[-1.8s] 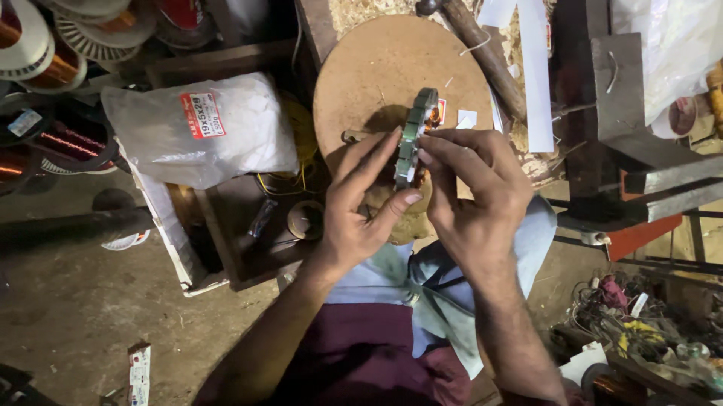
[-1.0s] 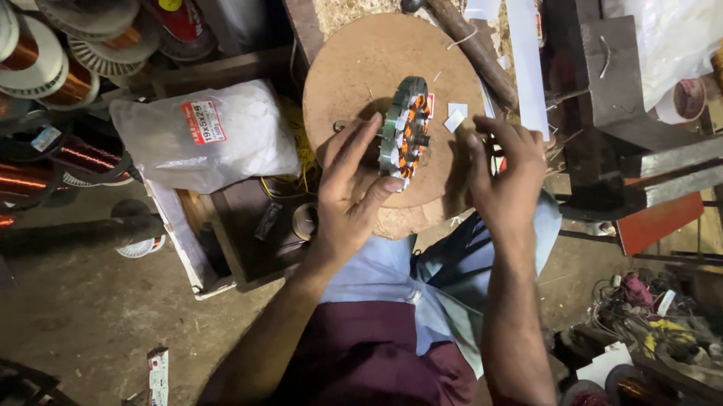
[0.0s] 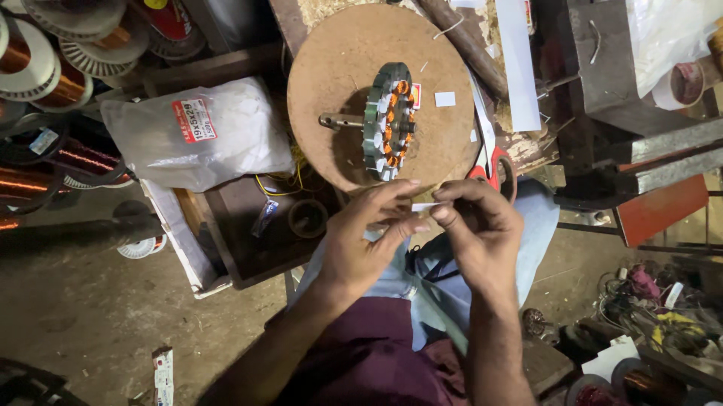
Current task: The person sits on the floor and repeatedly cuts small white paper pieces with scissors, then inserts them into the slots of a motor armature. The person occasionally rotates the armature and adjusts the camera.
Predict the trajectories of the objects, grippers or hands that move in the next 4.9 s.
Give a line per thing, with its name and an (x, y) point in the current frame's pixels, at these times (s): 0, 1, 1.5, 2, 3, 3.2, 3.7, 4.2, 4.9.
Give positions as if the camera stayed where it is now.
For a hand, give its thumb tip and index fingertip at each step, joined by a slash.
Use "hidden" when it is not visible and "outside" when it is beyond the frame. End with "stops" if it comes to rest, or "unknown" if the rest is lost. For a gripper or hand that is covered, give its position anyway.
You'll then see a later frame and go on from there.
red-handled scissors: (490, 152) (489, 167) (444, 246) (419, 259) (411, 255) (411, 256) (421, 258) (499, 160) (492, 157)
small white paper piece: (425, 208) (413, 211) (411, 211) (414, 213) (409, 211) (407, 210) (406, 209) (418, 231) (400, 238)
left hand: (416, 223)/(407, 189) (408, 220)/(408, 204) (407, 218)/(409, 200) (411, 219)/(410, 198) (408, 217)/(408, 198) (407, 217)/(406, 198) (409, 217)/(408, 197) (409, 235)/(412, 215) (392, 242)/(392, 236)
right hand: (436, 208)/(443, 194) (480, 209)/(499, 191) (412, 272)/(424, 252) (391, 312)/(393, 267) (379, 302)/(396, 273) (380, 300)/(402, 278) (394, 291)/(412, 281) (495, 202)/(509, 182) (413, 247)/(409, 234)

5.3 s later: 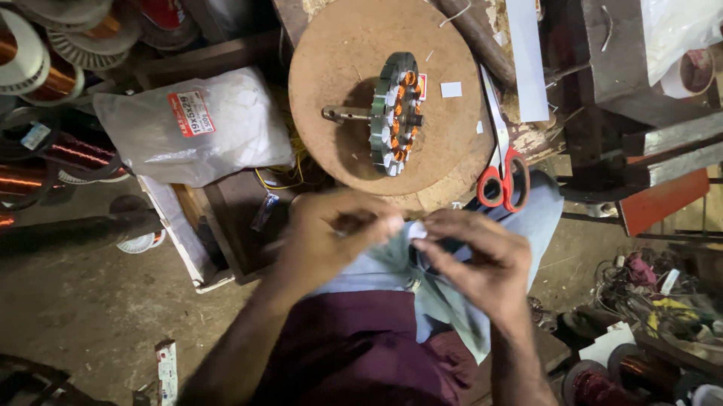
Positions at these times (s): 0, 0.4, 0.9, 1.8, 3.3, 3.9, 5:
small white paper piece: (417, 231) (431, 195) (390, 125) (382, 111) (387, 118) hidden hidden
small white paper piece: (451, 89) (451, 89) (451, 89) (451, 89) (451, 89) (450, 89) (423, 210)
left hand: (386, 217)/(388, 202) (390, 154)/(365, 84) (386, 181)/(360, 117) (383, 172)/(365, 118) (384, 168)/(365, 113) (385, 168)/(366, 120) (420, 216)/(419, 200)
right hand: (424, 245)/(430, 225) (439, 210)/(446, 192) (402, 135)/(409, 117) (387, 123)/(396, 107) (398, 119)/(401, 103) (457, 91)/(462, 66) (502, 186)/(517, 169)

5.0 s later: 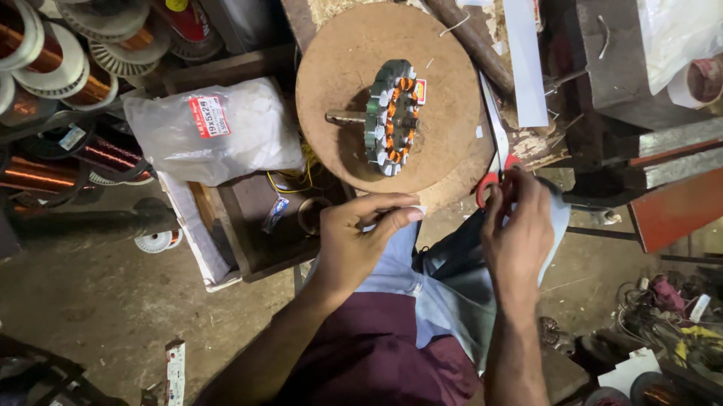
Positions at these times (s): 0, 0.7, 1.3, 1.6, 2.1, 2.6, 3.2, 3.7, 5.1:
red-handled scissors: (499, 158) (449, 245) (426, 249) (426, 250) (477, 180) (470, 119) stops
small white paper piece: (419, 210) (425, 206) (421, 200) (419, 201) (414, 209) (422, 223) (389, 229) (392, 208) (369, 125)
left hand: (413, 212)/(413, 198) (425, 211)/(426, 190) (421, 207)/(420, 185) (420, 208)/(421, 189) (413, 211)/(422, 193) (411, 230)/(415, 215) (382, 233)/(379, 224) (365, 194)/(367, 179) (380, 182)/(360, 128)
right hand: (498, 188)/(513, 172) (412, 288)/(422, 251) (391, 294)/(412, 271) (394, 293)/(415, 275) (464, 219)/(477, 197) (430, 232)/(432, 216) (400, 243)/(403, 223) (404, 227)/(411, 202) (382, 139)/(385, 119)

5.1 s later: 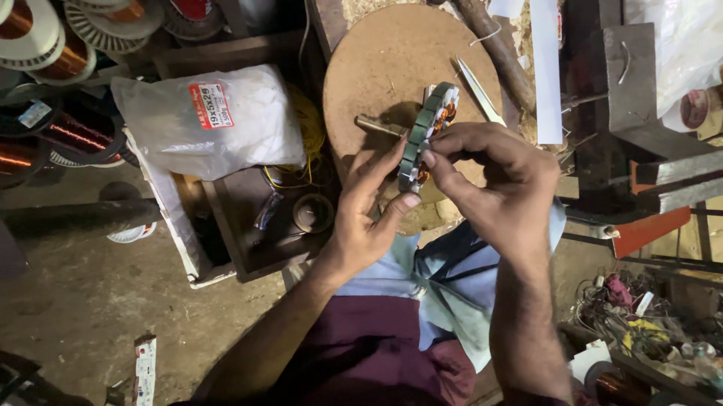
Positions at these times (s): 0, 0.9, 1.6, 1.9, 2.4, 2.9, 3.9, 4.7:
green motor armature with copper coils: (427, 136) (430, 123) (431, 123) (430, 121) (431, 124) (429, 131) (421, 139) (421, 139)
small white paper piece: (426, 147) (437, 119) hidden hidden hidden hidden hidden hidden
left hand: (415, 197)/(402, 143) (434, 183)/(413, 117) (434, 184)/(409, 116) (434, 182)/(409, 115) (429, 181)/(399, 115) (423, 190)/(392, 119) (423, 286)/(411, 254) (507, 349)/(523, 328)
right hand: (433, 160)/(440, 141) (443, 131)/(452, 105) (441, 134)/(445, 114) (444, 139)/(446, 117) (473, 208)/(479, 186) (477, 260)/(477, 238) (495, 304)/(481, 290) (489, 293)/(472, 286)

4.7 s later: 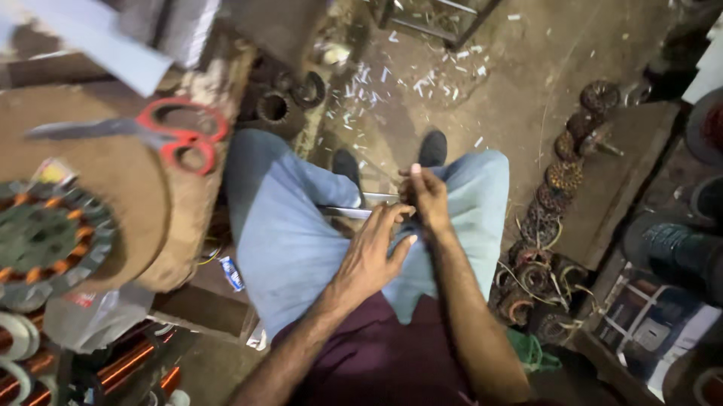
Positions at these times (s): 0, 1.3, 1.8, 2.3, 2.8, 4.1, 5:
red-handled scissors: (141, 130) (141, 130) (141, 130) (141, 130) (141, 130) (141, 130) (143, 101)
small white paper piece: hidden hidden (505, 43) (493, 57) hidden (349, 205) (173, 261)
left hand: (413, 236)/(408, 204) (437, 160)/(433, 150) outside outside unknown
right hand: (415, 166)/(401, 173) (459, 122)/(454, 131) (497, 72)/(500, 75) (486, 58)/(491, 57) (499, 48)/(503, 41) (370, 189)/(383, 204) (163, 127)/(133, 100)

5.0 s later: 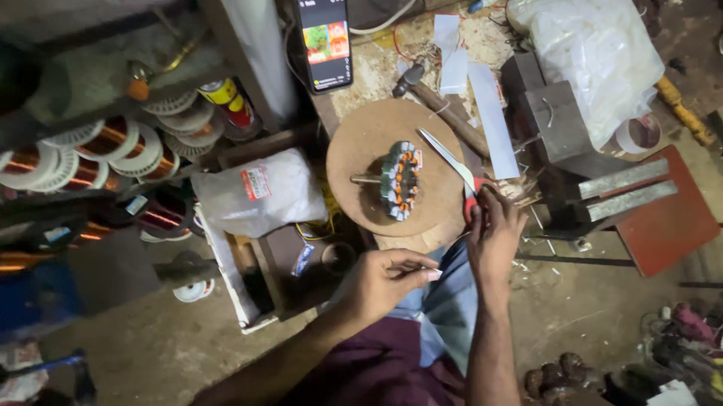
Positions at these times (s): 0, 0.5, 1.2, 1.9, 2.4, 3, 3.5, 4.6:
red-handled scissors: (470, 184) (463, 268) (462, 294) (471, 175) stops
small white paper piece: (435, 274) (493, 247) (480, 237) (440, 262) (409, 271) (414, 197) (399, 165) (399, 174)
left hand: (432, 278)/(436, 266) (491, 254)/(493, 239) (481, 242)/(480, 228) (436, 267)/(438, 255) (403, 272)/(402, 265) (384, 209)/(382, 192) (388, 204)/(382, 163) (386, 210)/(383, 171)
right hand: (481, 208)/(486, 189) (455, 281)/(464, 277) (434, 328)/(450, 316) (469, 239)/(473, 224) (424, 284)/(420, 272) (416, 208)/(421, 192) (399, 168)/(405, 160) (408, 175)/(410, 168)

